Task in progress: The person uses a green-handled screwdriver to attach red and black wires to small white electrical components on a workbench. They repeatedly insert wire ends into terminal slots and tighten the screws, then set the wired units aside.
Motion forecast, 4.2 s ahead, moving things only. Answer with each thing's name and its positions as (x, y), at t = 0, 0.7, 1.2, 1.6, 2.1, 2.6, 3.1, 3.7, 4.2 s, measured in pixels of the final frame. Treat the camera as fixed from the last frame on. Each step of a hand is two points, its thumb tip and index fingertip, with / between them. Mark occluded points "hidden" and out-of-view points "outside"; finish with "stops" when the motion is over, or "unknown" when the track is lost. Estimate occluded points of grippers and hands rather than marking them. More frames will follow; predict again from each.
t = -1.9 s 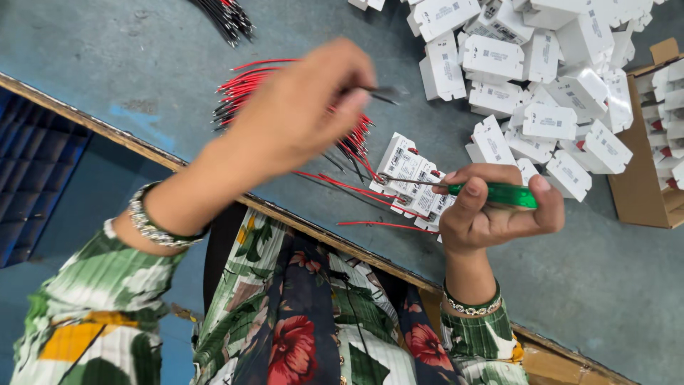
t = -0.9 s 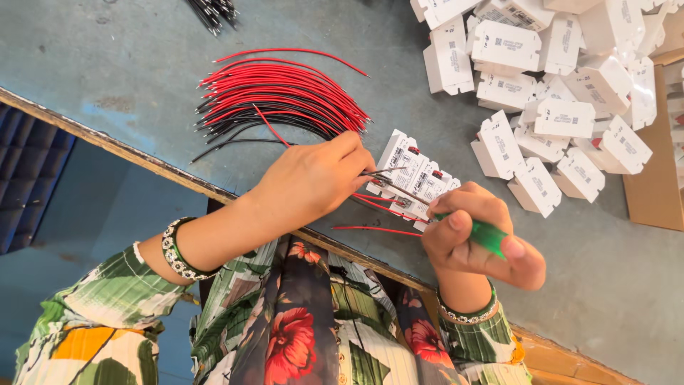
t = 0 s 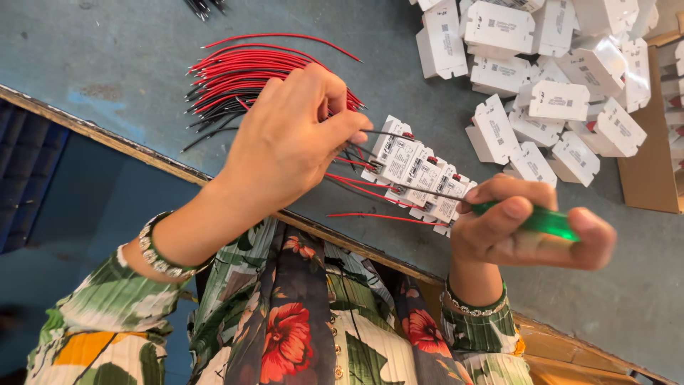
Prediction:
green-handled screwdriver: (492, 210) (492, 216) (480, 213) (483, 213) (480, 203) (472, 202) (499, 209) (526, 246) (529, 234)
few black wires: (358, 130) (373, 180) (374, 181) (382, 179) (384, 172) (385, 172) (387, 172) (416, 220) (411, 212)
left hand: (351, 141)/(353, 128) (380, 187)/(385, 172) (382, 187)/(383, 172) (386, 188)/(389, 171) (381, 181)/(384, 165) (385, 180)/(386, 164) (393, 180)/(388, 169) (409, 230)/(421, 213) (399, 219)/(412, 207)
right hand: (532, 200)/(589, 209) (528, 207)/(575, 222) (511, 206)/(558, 223) (512, 204)/(558, 223) (506, 193)/(547, 216) (486, 189)/(527, 218) (546, 196)/(594, 221) (572, 237)/(620, 257) (579, 223)/(626, 241)

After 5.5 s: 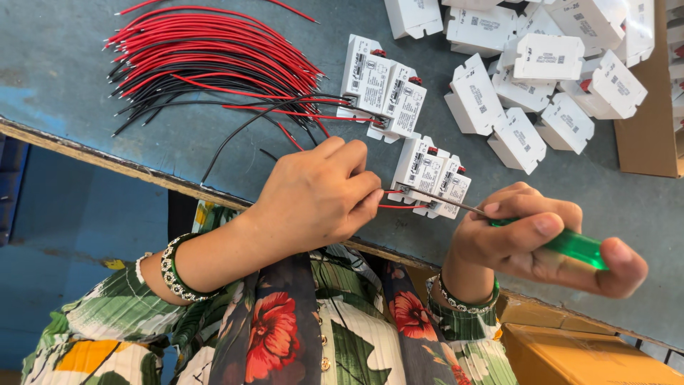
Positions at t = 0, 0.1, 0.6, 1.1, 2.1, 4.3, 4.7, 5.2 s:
green-handled screwdriver: (504, 225) (500, 223) (492, 219) (487, 208) (559, 214) (541, 194) (540, 217) (546, 212)
white electrical module: (401, 103) (401, 103) (401, 103) (401, 103) (400, 83) hidden hidden hidden
white electrical module: (420, 171) (420, 171) (420, 171) (420, 171) (440, 124) outside hidden hidden
few black wires: (363, 192) (366, 191) (370, 189) (372, 181) hidden hidden hidden hidden
left hand: (377, 197)/(360, 194) (377, 193)/(365, 190) (382, 192)/(370, 189) (380, 190)/(370, 186) (430, 147)/(446, 127) outside (255, 38)/(242, 16) (251, 133)/(244, 111)
right hand: (565, 211)/(622, 235) (558, 208)/(613, 232) (540, 202)/(589, 228) (529, 192)/(580, 218) (636, 199)/outside (610, 164)/(643, 170) (606, 194)/(647, 191) (608, 183)/(665, 177)

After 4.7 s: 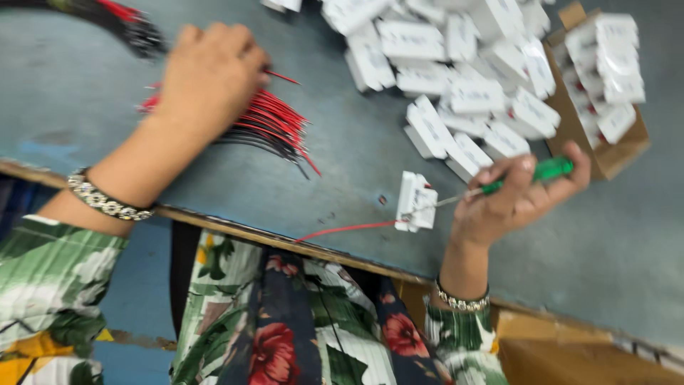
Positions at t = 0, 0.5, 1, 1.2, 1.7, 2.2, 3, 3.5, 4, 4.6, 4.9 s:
green-handled screwdriver: (492, 187) (496, 183) (493, 186) (498, 202) (497, 209) (495, 210) (542, 204) (538, 188) (516, 182) (506, 185) (510, 178)
white electrical module: (417, 202) (417, 202) (417, 202) (417, 202) (417, 202) (417, 202) (430, 192) (378, 137) outside outside outside
single black wire: hidden hidden (280, 138) (340, 168) (400, 198) (402, 201) (403, 207) hidden hidden hidden hidden
left hand: (267, 81)/(258, 67) (266, 144)/(262, 128) (275, 134)/(267, 127) (336, 175)/(334, 166) (406, 206)/(397, 197) (408, 207)/(398, 200) (424, 227)/(426, 182) (368, 171)/(383, 113) outside (416, 89)/(453, 28) (453, 58)/outside
right hand: (529, 158)/(558, 155) (531, 153)/(566, 143) (530, 167)/(565, 156) (542, 184)/(579, 181) (535, 195)/(577, 200) (533, 199)/(573, 206) (584, 192)/(614, 188) (588, 164)/(588, 166) (553, 156)/(582, 150) (527, 146)/(536, 127) (526, 143)/(528, 132)

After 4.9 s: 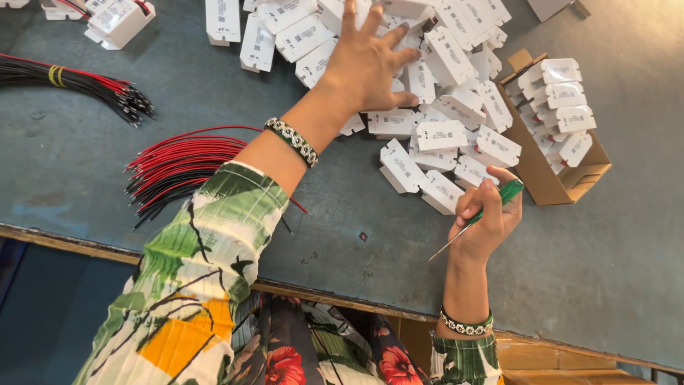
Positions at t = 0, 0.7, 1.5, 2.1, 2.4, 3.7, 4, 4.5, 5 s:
green-handled screwdriver: (478, 216) (466, 219) (427, 212) (418, 206) (416, 208) (418, 205) (420, 206) (421, 213) (424, 208)
white electrical module: hidden (322, 208) (331, 241) (338, 267) (333, 311) (326, 280) (315, 258) (353, 236) (341, 230)
white electrical module: hidden (353, 201) (351, 230) (349, 253) (343, 251) (332, 245) (337, 236) (377, 231) (372, 233)
white electrical module: hidden (406, 207) (401, 211) (397, 205) (395, 205) (392, 230) (395, 231) stops
left hand: (415, 106)/(416, 51) (347, 285)/(373, 244) (342, 232)/(386, 214) (350, 256)/(357, 239) (346, 316)/(345, 298) (317, 285)/(328, 256) (312, 264)/(317, 211) (347, 267)/(367, 211) (310, 180)/(335, 138)
right hand: (488, 183)/(489, 172) (471, 184)/(468, 177) (397, 234)/(402, 192) (387, 229)/(394, 184) (386, 229)/(394, 185) (407, 208)/(400, 190) (408, 209)/(404, 189) (393, 232)/(398, 202) (395, 219)/(403, 195)

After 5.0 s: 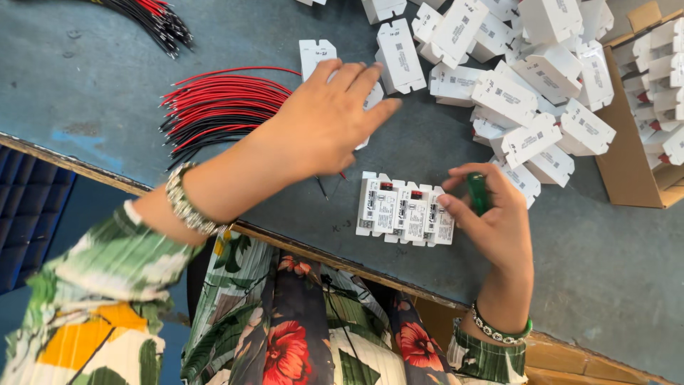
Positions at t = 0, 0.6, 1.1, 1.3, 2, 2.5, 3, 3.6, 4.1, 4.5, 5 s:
green-handled screwdriver: (478, 195) (427, 220) (443, 226) (448, 229) (477, 234) (449, 232) (565, 210) (495, 181) (492, 183) (497, 185) (504, 186)
white electrical module: (378, 204) (376, 198) (394, 204) (399, 205) (402, 196) (403, 183) (404, 171) stops
white electrical module: (413, 213) (399, 206) (418, 213) (423, 212) (431, 215) (428, 204) (427, 193) stops
white electrical module: (439, 217) hidden hidden hidden (457, 217) (453, 214) (446, 211) stops
white electrical module: (366, 109) (332, 208) (333, 224) (362, 206) (368, 181) (375, 154) (366, 160) stops
white electrical module: (318, 64) (318, 64) (318, 64) (318, 64) (318, 64) (318, 64) (327, 79) (332, 28) stops
few red wires: hidden hidden hidden hidden hidden hidden hidden hidden (285, 108) (291, 94) (275, 113)
left hand: (353, 146)/(389, 99) (349, 254)/(333, 176) (344, 194)/(358, 191) (374, 176)/(384, 156) (404, 260)/(425, 178) (398, 222)/(429, 180) (338, 124)/(335, 49) (297, 117)/(298, 96) (286, 109)/(283, 100) (277, 96)/(275, 85) (283, 118)/(275, 107)
right hand: (442, 202)/(455, 176) (368, 225)/(374, 183) (385, 232)/(395, 191) (391, 236)/(402, 194) (416, 234)/(445, 180) (411, 236)/(454, 195) (548, 208)/(549, 192) (474, 166)/(488, 170) (474, 165)/(482, 167) (480, 166)/(488, 164) (486, 169)/(495, 166)

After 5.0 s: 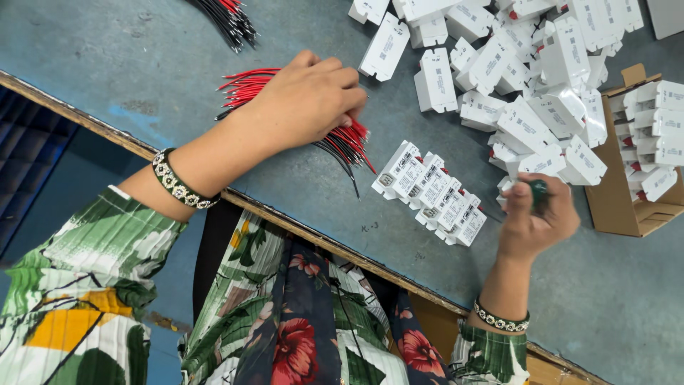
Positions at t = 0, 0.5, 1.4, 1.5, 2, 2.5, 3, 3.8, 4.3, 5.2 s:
green-handled screwdriver: (534, 198) (512, 200) (472, 190) (469, 192) (450, 203) (524, 208) (490, 199) (500, 207) stops
few red wires: (344, 115) (342, 20) (371, 154) (374, 154) (382, 156) (371, 150) (379, 200) (399, 178) (407, 178) (411, 172)
left hand: (350, 121)/(345, 110) (354, 93)/(357, 79) (374, 168)/(368, 153) (375, 168)/(369, 153) (386, 168)/(376, 154) (376, 159)/(370, 150) (384, 207)/(382, 193) (395, 187)/(398, 174) (405, 184)/(399, 174) (411, 178)/(403, 167)
right hand: (523, 182)/(524, 182) (595, 222)/(556, 187) (521, 218)/(531, 186) (515, 219)/(525, 187) (462, 229)/(480, 200) (569, 224)/(559, 193) (534, 224)/(539, 196) (547, 229)/(548, 201) (539, 237)/(538, 206) (548, 244)/(544, 210)

